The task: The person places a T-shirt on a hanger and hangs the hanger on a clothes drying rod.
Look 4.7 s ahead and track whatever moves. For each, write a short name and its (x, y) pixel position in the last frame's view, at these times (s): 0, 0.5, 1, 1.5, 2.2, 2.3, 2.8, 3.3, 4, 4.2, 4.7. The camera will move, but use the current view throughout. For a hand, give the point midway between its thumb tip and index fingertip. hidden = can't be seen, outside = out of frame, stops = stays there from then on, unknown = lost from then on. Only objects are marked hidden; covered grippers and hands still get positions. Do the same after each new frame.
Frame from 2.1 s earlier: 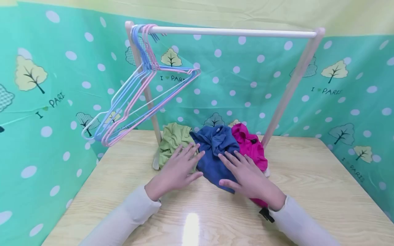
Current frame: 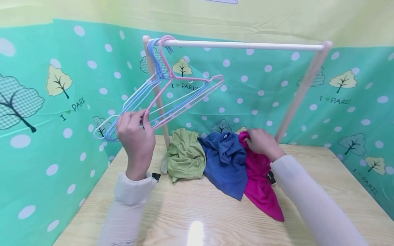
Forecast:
magenta T-shirt: (260, 176) (260, 175) (259, 175) (259, 173) (258, 169) (258, 169) (259, 170) (258, 170) (258, 167) stops
pink wire hanger: (175, 96) (179, 93) (198, 109) (206, 119) (212, 122) (213, 122) (219, 124) (221, 123) stops
left hand: (142, 110) (144, 110) (158, 118) (166, 125) (175, 129) (178, 131) (186, 134) (188, 135) stops
right hand: (246, 140) (253, 138) (250, 140) (255, 125) (256, 118) (256, 117) (255, 116) (251, 117) (246, 112) (246, 113) (243, 112)

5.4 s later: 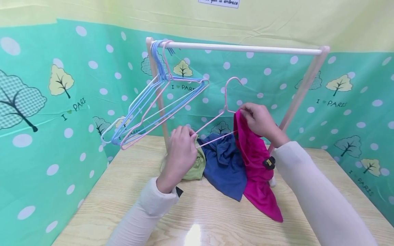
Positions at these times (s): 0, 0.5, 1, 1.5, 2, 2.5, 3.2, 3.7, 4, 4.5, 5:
magenta T-shirt: (257, 165) (255, 164) (256, 165) (256, 163) (255, 162) (258, 162) (259, 166) (258, 162) (254, 160) (248, 155) (246, 151)
pink wire hanger: (226, 123) (228, 124) (228, 124) (231, 122) (233, 119) (237, 118) (236, 116) (239, 113) (242, 111) (247, 109) (252, 109)
left hand: (193, 136) (195, 138) (194, 138) (197, 138) (206, 133) (238, 143) (254, 154) (248, 158) (238, 153) (220, 140) (210, 132)
right hand: (238, 111) (234, 110) (237, 116) (232, 112) (235, 108) (240, 107) (239, 107) (242, 105) (245, 102) (249, 100) (258, 103)

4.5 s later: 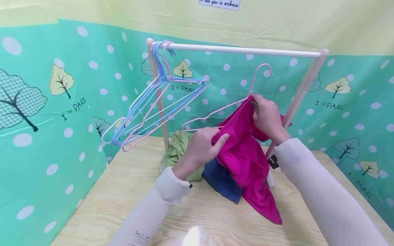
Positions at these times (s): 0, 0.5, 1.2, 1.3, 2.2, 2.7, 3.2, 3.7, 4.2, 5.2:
magenta T-shirt: (247, 156) (245, 152) (242, 152) (242, 152) (239, 154) (233, 150) (229, 149) (229, 151) (229, 152) (231, 156)
pink wire hanger: (246, 111) (251, 111) (251, 112) (251, 112) (250, 113) (255, 108) (254, 111) (254, 113) (248, 115) (240, 119)
left hand: (220, 141) (210, 133) (207, 133) (207, 133) (211, 130) (200, 135) (180, 129) (180, 132) (186, 127) (194, 130)
right hand: (249, 102) (258, 104) (259, 105) (259, 105) (255, 107) (261, 101) (260, 106) (256, 107) (251, 107) (242, 112)

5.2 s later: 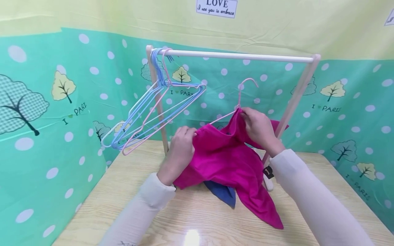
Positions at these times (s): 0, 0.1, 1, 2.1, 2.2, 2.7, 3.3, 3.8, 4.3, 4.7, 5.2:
magenta T-shirt: (229, 159) (229, 158) (226, 154) (226, 160) (226, 160) (226, 160) (225, 161) (221, 155) stops
pink wire hanger: (237, 122) (235, 122) (225, 120) (231, 125) (231, 125) (231, 126) (228, 126) (217, 118) (215, 121) stops
left hand: (192, 133) (190, 133) (177, 132) (180, 135) (178, 136) (185, 136) (191, 129) (182, 125) (180, 128) (181, 131) (184, 131)
right hand: (239, 115) (239, 117) (253, 118) (231, 116) (231, 116) (230, 116) (228, 117) (242, 113) (251, 115) (243, 115) (236, 116)

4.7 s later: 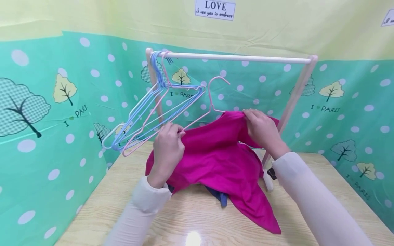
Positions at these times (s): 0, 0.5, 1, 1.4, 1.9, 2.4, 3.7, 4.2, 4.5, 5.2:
magenta T-shirt: (220, 156) (221, 157) (219, 161) (217, 162) (215, 164) (213, 161) (245, 168) (263, 157) (274, 160) (281, 164)
pink wire hanger: (214, 123) (216, 123) (219, 122) (221, 122) (223, 122) (221, 117) (262, 91) (277, 94) (284, 95) (290, 103)
left hand: (181, 132) (184, 132) (188, 132) (189, 132) (192, 135) (194, 135) (145, 124) (143, 125) stops
right hand: (243, 116) (235, 116) (218, 122) (208, 119) (208, 115) (209, 109) (254, 81) (272, 87) (282, 86) (290, 97)

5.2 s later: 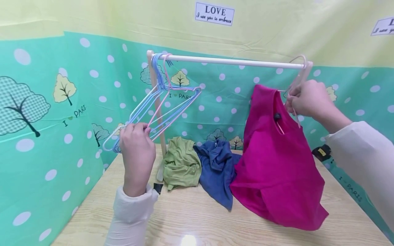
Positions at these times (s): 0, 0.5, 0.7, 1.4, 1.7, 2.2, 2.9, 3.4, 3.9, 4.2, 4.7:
pink wire hanger: (168, 107) (170, 106) (171, 105) (179, 105) (184, 107) (193, 115) (194, 128) (194, 132) stops
left hand: (144, 129) (144, 128) (143, 128) (148, 127) (152, 129) (157, 133) (158, 139) (157, 143) stops
right hand: (286, 101) (287, 105) (288, 106) (279, 111) (261, 117) (238, 125) (219, 145) (228, 154) (234, 150) (226, 149) (233, 136)

